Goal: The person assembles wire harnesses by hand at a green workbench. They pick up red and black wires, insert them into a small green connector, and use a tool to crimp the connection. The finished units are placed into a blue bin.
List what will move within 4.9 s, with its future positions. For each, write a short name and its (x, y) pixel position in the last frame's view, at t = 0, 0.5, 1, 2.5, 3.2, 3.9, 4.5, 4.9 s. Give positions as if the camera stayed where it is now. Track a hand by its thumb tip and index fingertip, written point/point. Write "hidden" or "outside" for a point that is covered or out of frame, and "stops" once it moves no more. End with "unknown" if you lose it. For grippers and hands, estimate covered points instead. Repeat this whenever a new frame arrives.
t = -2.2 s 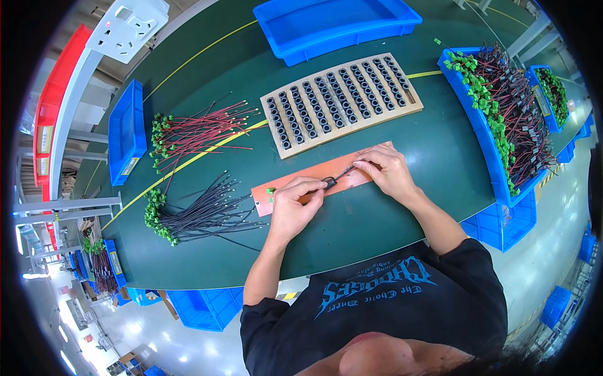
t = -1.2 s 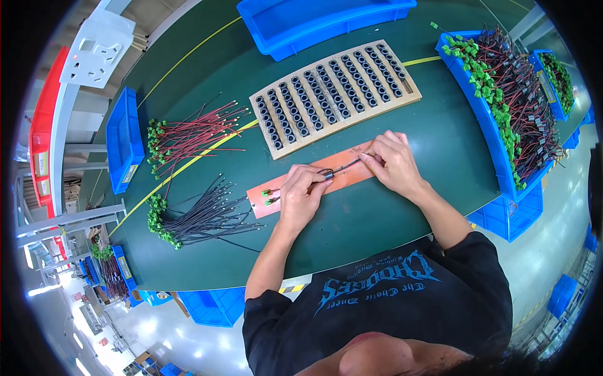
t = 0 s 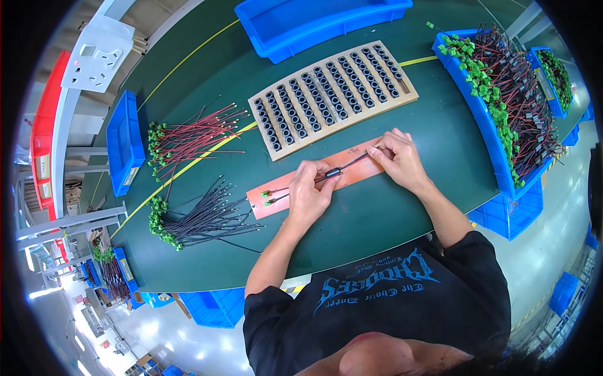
left hand: (336, 176)/(327, 169) (335, 176)/(331, 168) (349, 157)/(347, 146) (332, 158)/(330, 150) (321, 180)/(322, 168) (273, 202)/(265, 187) (271, 210)/(265, 187) (316, 199)/(307, 179)
right hand: (371, 151)/(381, 156) (366, 149)/(373, 152) (364, 147)/(368, 149) (366, 147)/(375, 152) (361, 150)/(365, 148) (366, 142)/(364, 142) (369, 142)/(368, 132) (375, 144)/(374, 139)

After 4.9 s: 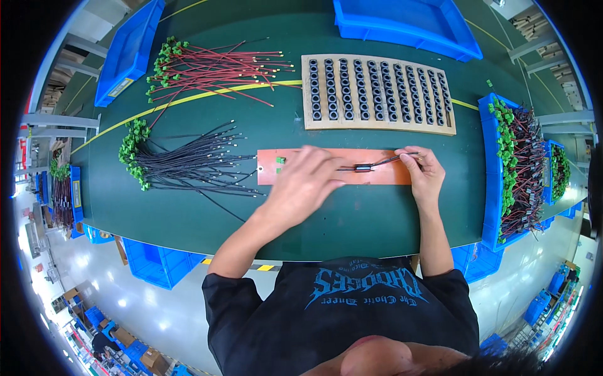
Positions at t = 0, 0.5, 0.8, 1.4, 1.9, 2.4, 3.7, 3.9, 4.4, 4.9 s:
red and black wire harness with ferrite core: (363, 167) (388, 155) (390, 157) (383, 162) (360, 162) (357, 164) (368, 163) (378, 157) (387, 155) (377, 160)
left hand: (336, 185)/(337, 162) (388, 160)/(388, 152) (392, 162)/(389, 161) (394, 160)/(391, 161) (359, 162)/(362, 155) (351, 169)/(356, 160) (368, 187)/(382, 134) (375, 191)/(386, 128) (377, 191)/(386, 148) (364, 163)/(367, 147)
right hand: (403, 156)/(404, 151) (400, 153)/(400, 156) (398, 156)/(400, 154) (400, 153)/(397, 160) (402, 151)/(399, 157) (406, 152)/(401, 152) (385, 135)/(374, 141) (387, 137)/(377, 145) (403, 139)/(392, 151) (392, 170)/(388, 156)

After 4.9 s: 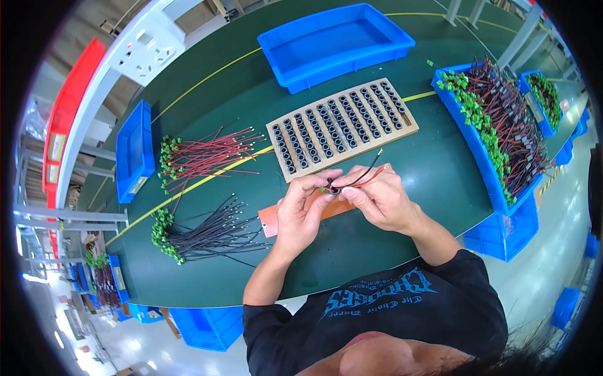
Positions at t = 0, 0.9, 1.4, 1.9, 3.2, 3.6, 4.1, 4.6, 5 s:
red and black wire harness with ferrite core: (334, 188) (341, 196) (312, 182) (337, 194) (348, 205) (354, 205) (357, 208) (357, 209) (352, 205)
left hand: (330, 194)/(325, 182) (330, 182)/(347, 192) (303, 170)/(323, 186) (328, 189)/(345, 197) (339, 196)/(358, 198) (349, 203)/(363, 200) (354, 210)/(364, 202) (362, 215)/(364, 205) (357, 209)/(359, 199)
right hand: (344, 192)/(338, 182) (360, 134)/(345, 148) (331, 130)/(327, 153) (326, 178)/(314, 171) (356, 149)/(348, 158) (355, 155)/(346, 164) (353, 154)/(341, 158) (354, 155)/(345, 160) (352, 157)/(344, 163)

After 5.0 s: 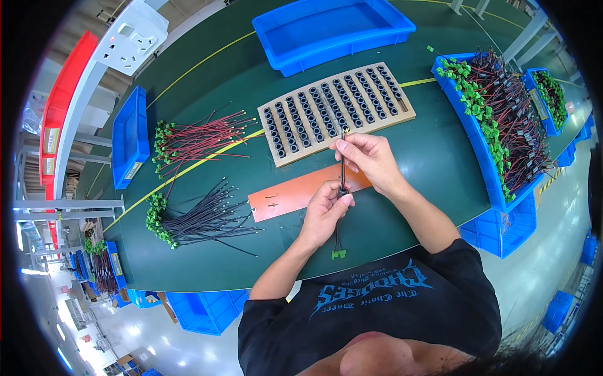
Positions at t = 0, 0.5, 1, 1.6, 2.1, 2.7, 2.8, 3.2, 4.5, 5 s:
red and black wire harness with ferrite core: (342, 192) (333, 184) (341, 187) (349, 191) (344, 190) (359, 166) (368, 156) (369, 148) (350, 180) (349, 187)
left hand: (348, 196)/(350, 185) (337, 187)/(339, 177) (345, 190)/(352, 184) (351, 197)/(363, 194) (348, 190)/(359, 190) (355, 210)/(360, 193) (360, 232)/(365, 216) (360, 234)/(364, 222) (348, 183)/(355, 181) (351, 193)/(361, 193)
right hand: (342, 142)/(334, 148) (339, 143)/(332, 147) (341, 140)/(335, 151) (346, 144)/(339, 154) (348, 137)/(339, 147) (369, 113)/(357, 124) (377, 103)/(366, 112) (373, 94)/(363, 103) (343, 121)/(332, 135) (407, 98)/(384, 89)

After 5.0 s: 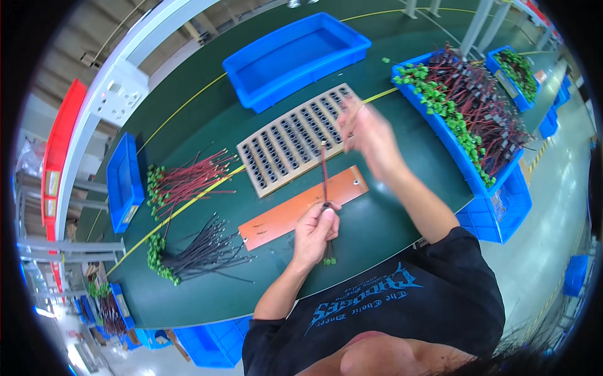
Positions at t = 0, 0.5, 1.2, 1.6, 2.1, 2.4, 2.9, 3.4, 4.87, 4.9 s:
red and black wire harness with ferrite core: (327, 206) (478, 147) (492, 111) hidden hidden hidden hidden hidden hidden hidden
red and black wire pair with green connectors: hidden hidden hidden hidden hidden hidden (116, 279) (189, 169) (113, 240) (118, 245)
left hand: (329, 210)/(339, 209) (330, 215)/(334, 206) (345, 222)/(343, 215) (345, 224)/(342, 217) (249, 255)/(246, 247) (177, 245)/(177, 238) (112, 243)/(109, 239) (193, 174)/(197, 170) (101, 229)/(100, 220) (108, 228)/(106, 216)
right hand: (362, 113)/(341, 110) (488, 128)/(472, 135) (486, 105)/(492, 109) (361, 109)/(366, 103) (366, 99)/(367, 95) (359, 104)/(359, 101) (359, 109)/(359, 105) (359, 111)/(359, 107) (383, 94)/(378, 93) (382, 97)/(376, 96)

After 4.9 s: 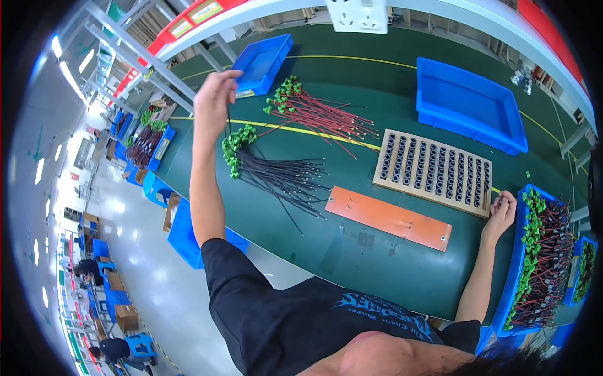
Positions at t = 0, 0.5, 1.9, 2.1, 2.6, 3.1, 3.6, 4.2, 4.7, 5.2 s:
red and black wire pair with green connectors: (227, 105) (371, 216) (394, 234) (396, 234) (397, 234) (400, 235) (402, 236) (415, 235) (413, 224) (407, 220)
black ferrite core: hidden (404, 239) (431, 239) (431, 241) (430, 243) (433, 230) (430, 233) (435, 234) (396, 220) (392, 217)
left hand: (233, 86)/(240, 76) (362, 218)/(367, 216) (388, 237)/(388, 246) (388, 236)/(388, 246) (390, 237)/(390, 242) (392, 238)/(390, 245) (395, 239)/(393, 248) (377, 233)/(373, 239) (341, 222)/(348, 209) (339, 202)/(344, 184)
right hand: (504, 196)/(501, 191) (399, 240)/(393, 226) (420, 233)/(425, 215) (417, 233)/(422, 217) (420, 232)/(427, 217) (445, 226)/(432, 211) (431, 228)/(419, 214) (443, 228)/(435, 214) (399, 215)/(390, 205) (393, 211)/(386, 207)

